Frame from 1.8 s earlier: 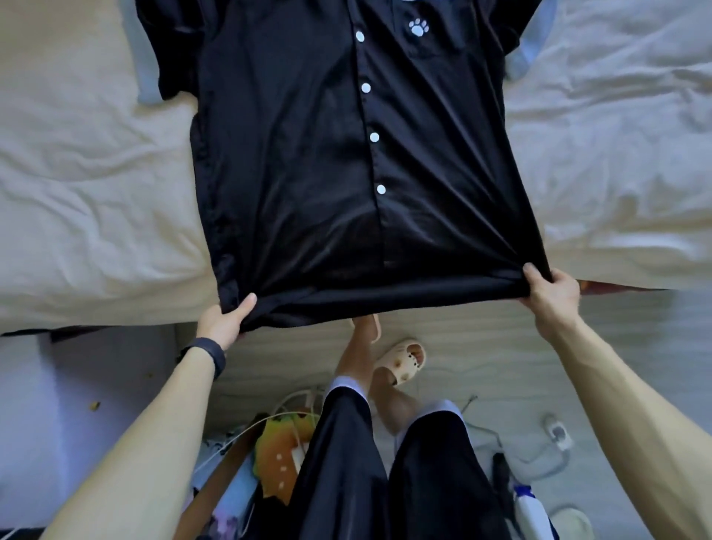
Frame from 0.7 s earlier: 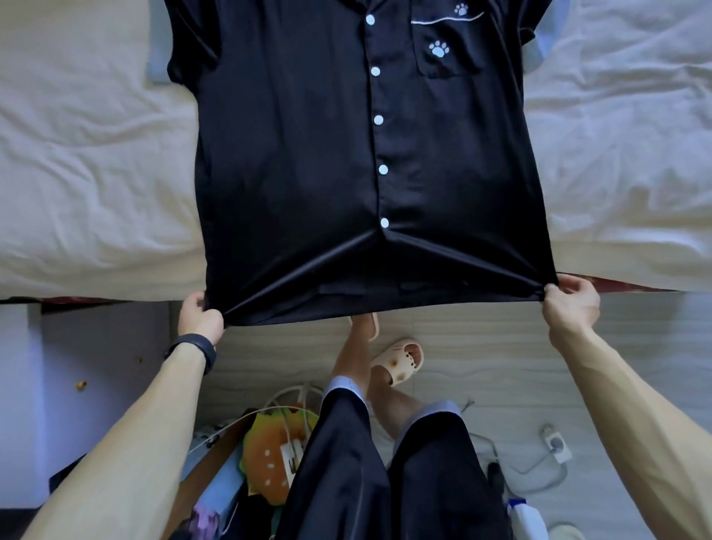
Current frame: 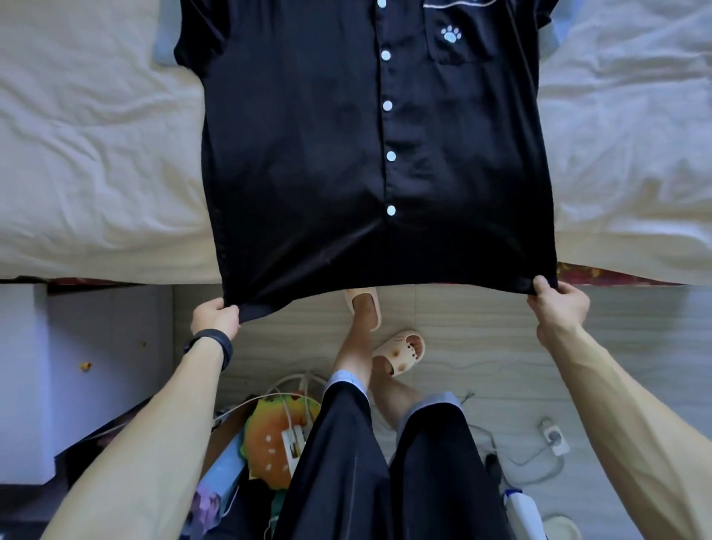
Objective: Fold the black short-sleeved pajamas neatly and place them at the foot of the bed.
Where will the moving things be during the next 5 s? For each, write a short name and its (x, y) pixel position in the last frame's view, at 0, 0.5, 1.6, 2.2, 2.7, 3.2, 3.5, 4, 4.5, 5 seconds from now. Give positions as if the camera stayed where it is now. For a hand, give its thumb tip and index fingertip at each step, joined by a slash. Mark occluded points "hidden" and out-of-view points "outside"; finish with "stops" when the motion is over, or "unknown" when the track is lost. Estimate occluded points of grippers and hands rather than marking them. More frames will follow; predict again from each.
black short-sleeved pajama shirt: (376, 139) (377, 126) (368, 78) (377, 23) outside (381, 16) (381, 16) (417, 18) (447, 17) (500, 30)
left hand: (231, 311)/(240, 308) (220, 306)/(205, 295) outside outside outside outside outside outside outside outside
right hand: (536, 278)/(534, 282) (541, 292)/(549, 294) (424, 21)/(446, 24) outside outside outside outside outside outside/(597, 42) (625, 11)/(615, 32)

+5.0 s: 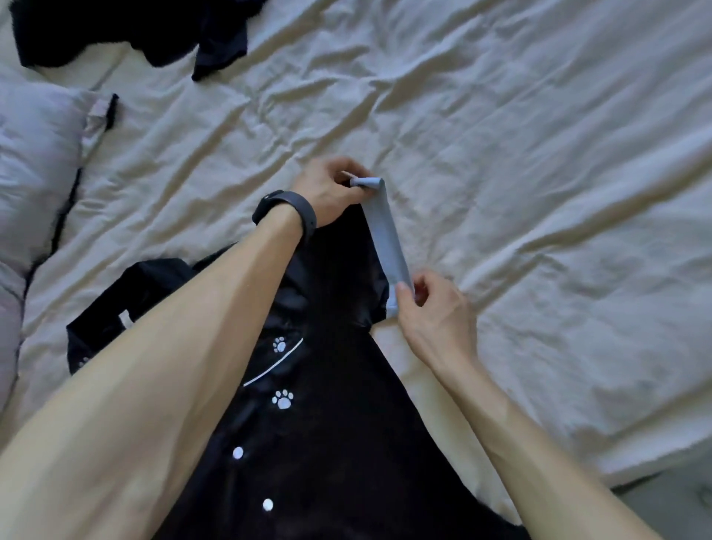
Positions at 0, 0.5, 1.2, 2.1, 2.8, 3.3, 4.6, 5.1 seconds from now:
black short-sleeved pajama shirt: (295, 429) (294, 439) (298, 443) (262, 486) (261, 487) (241, 495) outside outside
left hand: (367, 190)/(368, 184) (361, 209)/(339, 208) (364, 196)/(359, 191) (210, 352)/(199, 324) (243, 258)/(232, 253) (295, 395)/(250, 365) outside outside
right hand: (401, 278)/(409, 299) (384, 294)/(390, 337) (393, 302)/(414, 311) (321, 414)/(346, 395) (327, 361)/(336, 371) (279, 365)/(290, 355) (36, 507)/(32, 499) outside/(10, 536)

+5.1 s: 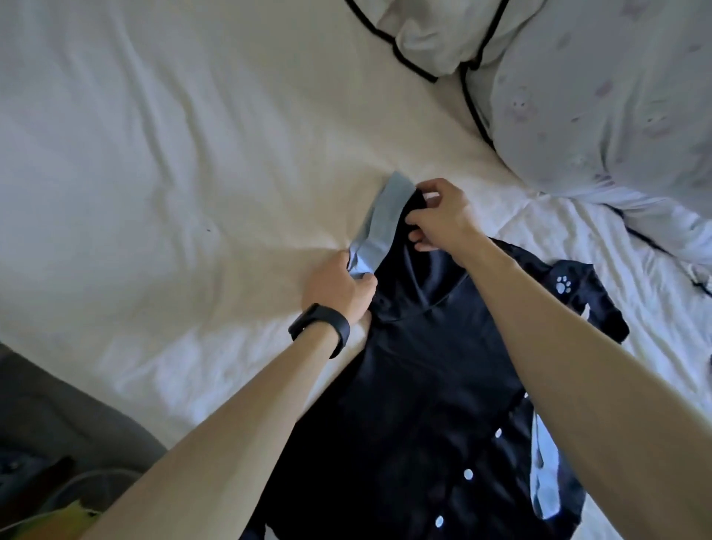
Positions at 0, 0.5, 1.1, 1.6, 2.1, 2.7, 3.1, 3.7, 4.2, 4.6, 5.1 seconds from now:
black short-sleeved pajama shirt: (445, 418) (464, 449) (468, 443) (462, 439) (455, 435) (455, 435) (455, 435) (457, 435) (466, 479) outside (504, 485)
left hand: (362, 275)/(358, 277) (420, 430)/(443, 428) (420, 344)/(409, 324) (417, 329)/(402, 314) (480, 355)/(501, 318) (462, 394)/(489, 363) (366, 458)/(371, 404) (272, 531)/(269, 511) outside outside outside/(441, 515)
right hand: (412, 217)/(410, 198) (512, 401)/(505, 383) (506, 266)/(509, 285) (488, 254)/(490, 247) (494, 442)/(514, 434) (446, 451)/(480, 439) outside outside outside outside outside

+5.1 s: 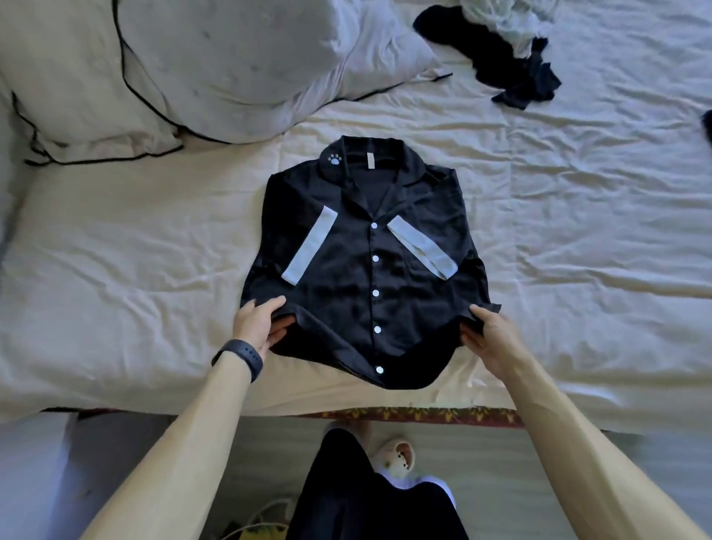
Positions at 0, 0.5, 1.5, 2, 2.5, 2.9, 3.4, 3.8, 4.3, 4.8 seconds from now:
black short-sleeved pajama shirt: (369, 273) (365, 254) (366, 232) (369, 233) (368, 232) (366, 228) (363, 231) (362, 236) (369, 231) (366, 226)
left hand: (283, 297)/(279, 295) (299, 210)/(296, 209) (332, 162)/(327, 142) (304, 187)/(314, 187) (326, 210)/(335, 180) (339, 179)/(345, 170) (347, 171)/(351, 159) (347, 143)/(354, 145) (294, 150)/(275, 146) (264, 148)/(255, 153)
right hand: (470, 307)/(467, 305) (433, 227)/(436, 230) (410, 148)/(415, 120) (469, 183)/(458, 179) (399, 163)/(416, 167) (387, 170)/(372, 167) (388, 168)/(401, 155) (378, 158)/(369, 159) (455, 172)/(468, 166) (468, 152)/(469, 156)

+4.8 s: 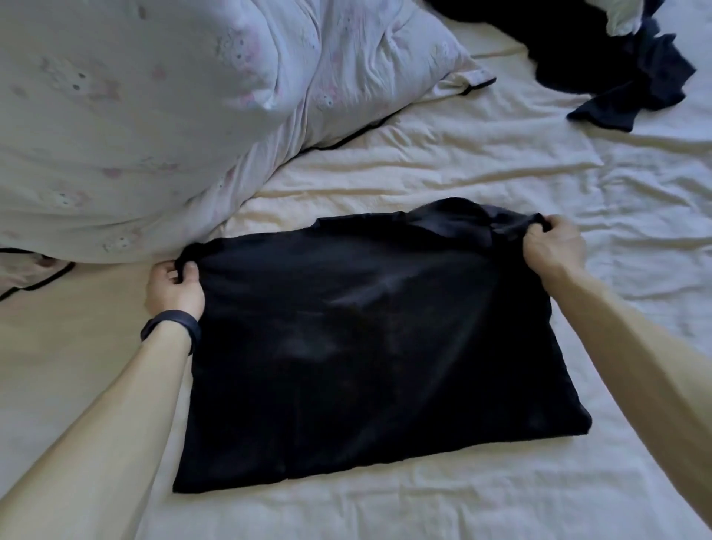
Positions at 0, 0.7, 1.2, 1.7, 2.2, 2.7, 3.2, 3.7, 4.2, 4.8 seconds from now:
black short-sleeved pajama shirt: (373, 345) (375, 346) (374, 334) (374, 355) (396, 489) (398, 507) (402, 481) (400, 483) (398, 476) (388, 467)
left hand: (191, 263)/(182, 267) (201, 257)/(188, 254) (211, 461)/(182, 498) (216, 486)/(219, 497) outside (263, 465)/(263, 480) (246, 373)/(247, 361) (299, 373)/(287, 357) (281, 362)/(275, 338) (349, 390)/(342, 348)
right hand: (537, 227)/(534, 227) (554, 204)/(555, 211) (554, 436)/(566, 452) (566, 451)/(574, 446) outside (530, 448)/(545, 449) (534, 362)/(546, 348) (467, 374)/(468, 347) (473, 348)/(480, 328) (434, 378)/(441, 337)

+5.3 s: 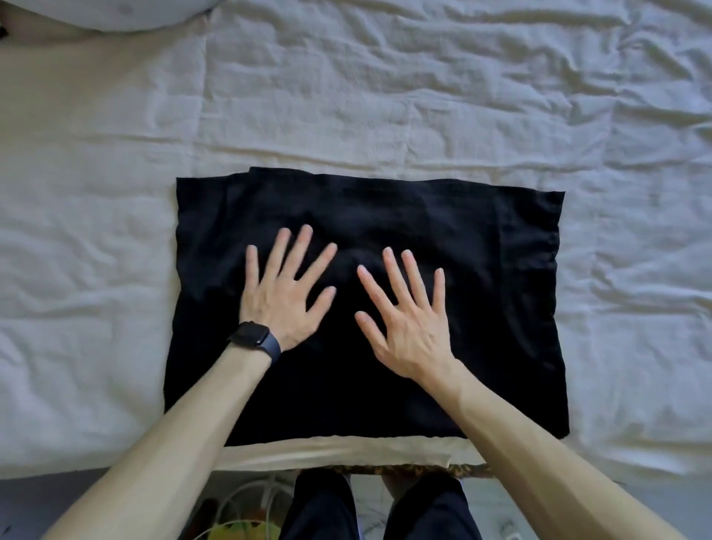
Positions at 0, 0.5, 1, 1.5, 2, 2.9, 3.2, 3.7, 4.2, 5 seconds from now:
black short-sleeved pajama shirt: (367, 306) (367, 306) (367, 306) (367, 306) (372, 292) (359, 289) (357, 283) (352, 287) (306, 293) (287, 305)
left hand: (326, 289)/(324, 245) (421, 355)/(413, 309) (549, 420)/(542, 359) (525, 434)/(547, 397) (534, 403)/(517, 393) (502, 406)/(492, 395) (485, 401)/(471, 390) (439, 402)/(432, 390) (308, 398)/(312, 388) (177, 428)/(176, 424)
right hand: (366, 311)/(372, 269) (445, 314)/(448, 273) (598, 317)/(601, 280) (604, 331)/(604, 289) (588, 303)/(576, 302) (557, 271)/(543, 271) (517, 264)/(531, 257) (504, 264)/(505, 264) (424, 231)/(431, 207) (168, 261)/(181, 225)

